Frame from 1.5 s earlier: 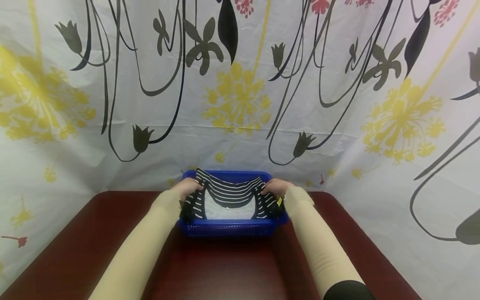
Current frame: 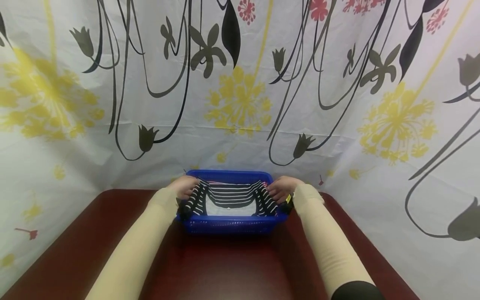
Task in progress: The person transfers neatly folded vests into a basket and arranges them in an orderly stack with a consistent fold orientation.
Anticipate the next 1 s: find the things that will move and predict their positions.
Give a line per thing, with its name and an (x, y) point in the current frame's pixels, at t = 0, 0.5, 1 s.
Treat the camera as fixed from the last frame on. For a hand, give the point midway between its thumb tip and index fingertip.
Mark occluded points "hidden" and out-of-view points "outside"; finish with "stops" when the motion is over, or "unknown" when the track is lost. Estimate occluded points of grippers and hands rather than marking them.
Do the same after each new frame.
right hand: (272, 190) (274, 184) (263, 184)

